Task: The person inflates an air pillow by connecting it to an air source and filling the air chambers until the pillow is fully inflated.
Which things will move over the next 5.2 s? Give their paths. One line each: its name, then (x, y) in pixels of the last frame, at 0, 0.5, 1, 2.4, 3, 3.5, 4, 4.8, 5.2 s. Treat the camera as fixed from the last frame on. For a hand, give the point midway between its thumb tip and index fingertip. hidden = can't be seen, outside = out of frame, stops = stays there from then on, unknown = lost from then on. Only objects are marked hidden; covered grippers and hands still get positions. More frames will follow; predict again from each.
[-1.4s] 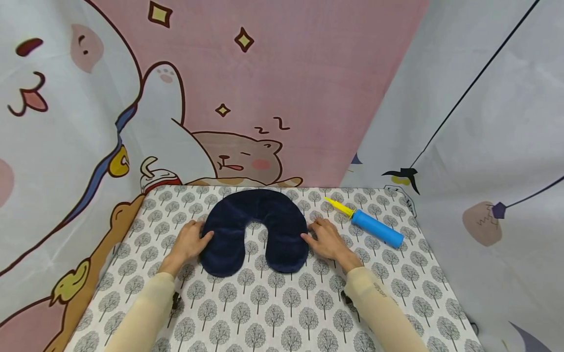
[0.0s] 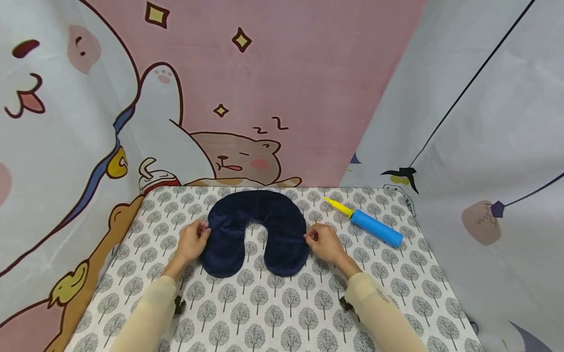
navy U-shaped inflatable neck pillow: (258, 208) (269, 210) (276, 212) (280, 216) (280, 216) (280, 217) (281, 217) (284, 223) (282, 229)
left hand: (215, 228) (228, 217) (234, 207) (265, 250) (270, 260) (269, 261) (266, 262) (251, 260) (240, 259)
right hand: (312, 238) (314, 256) (311, 271) (321, 229) (319, 220) (318, 221) (318, 224) (321, 240) (316, 253)

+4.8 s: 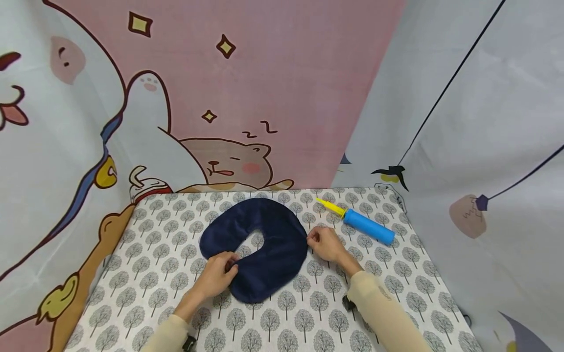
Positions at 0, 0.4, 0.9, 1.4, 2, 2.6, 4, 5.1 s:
navy U-shaped inflatable neck pillow: (277, 225) (275, 232) (274, 236) (273, 237) (274, 238) (276, 239) (282, 243) (283, 244)
left hand: (244, 264) (233, 263) (226, 262) (234, 261) (264, 294) (256, 294) (275, 279) (287, 288)
right hand: (314, 241) (310, 254) (305, 262) (305, 246) (302, 232) (306, 235) (315, 255) (314, 270)

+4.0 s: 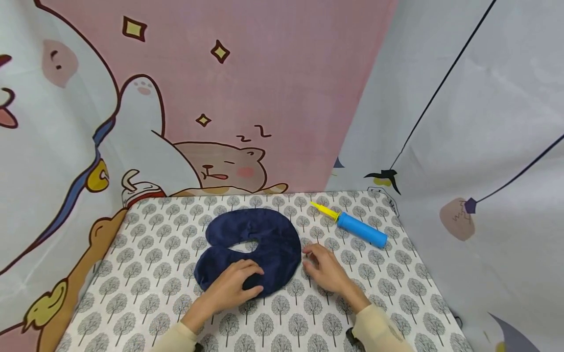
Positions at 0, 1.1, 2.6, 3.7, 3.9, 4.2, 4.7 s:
left hand: (269, 282) (281, 291) (274, 275) (273, 294) (272, 297) (279, 291) (295, 266)
right hand: (309, 258) (308, 273) (286, 276) (310, 258) (311, 255) stops

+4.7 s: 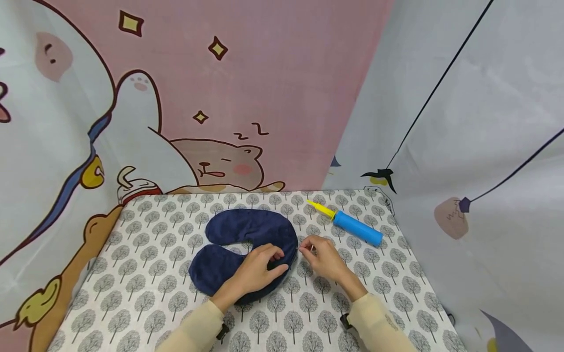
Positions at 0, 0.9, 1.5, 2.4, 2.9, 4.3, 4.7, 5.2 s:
navy U-shaped inflatable neck pillow: (274, 239) (273, 239) (274, 243) (276, 249) (277, 257) (276, 262) (274, 259) (270, 256)
left hand: (292, 264) (290, 265) (288, 271) (280, 280) (294, 253) (286, 253) (279, 252) (273, 242)
right hand: (306, 250) (306, 250) (308, 239) (310, 230) (308, 232) (305, 227) (304, 226) (304, 231)

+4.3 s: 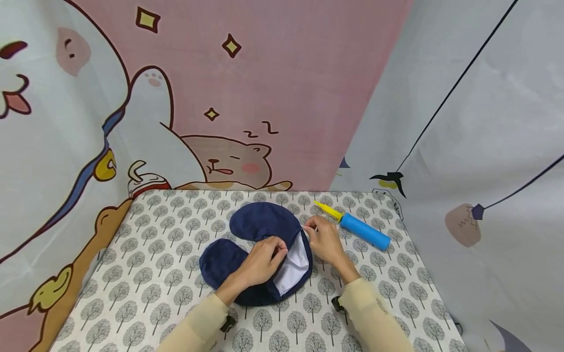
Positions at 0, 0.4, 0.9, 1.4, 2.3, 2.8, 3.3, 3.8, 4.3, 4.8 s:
navy U-shaped inflatable neck pillow: (282, 261) (280, 258) (276, 255) (274, 254) (273, 253) (273, 254) (271, 254) (272, 254) (273, 266) (272, 266)
left hand: (292, 253) (285, 251) (279, 242) (276, 240) (273, 243) (273, 242) (272, 238) (280, 229) (292, 245) (295, 245)
right hand: (311, 228) (311, 226) (311, 232) (298, 257) (293, 262) (294, 260) (295, 252) (296, 247) stops

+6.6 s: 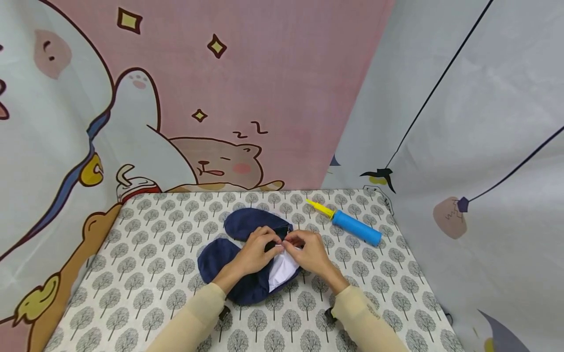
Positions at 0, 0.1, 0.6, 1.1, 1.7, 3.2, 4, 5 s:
right hand: (290, 243) (290, 243) (291, 244) (291, 244) (292, 245) (297, 236) (326, 233) (357, 225)

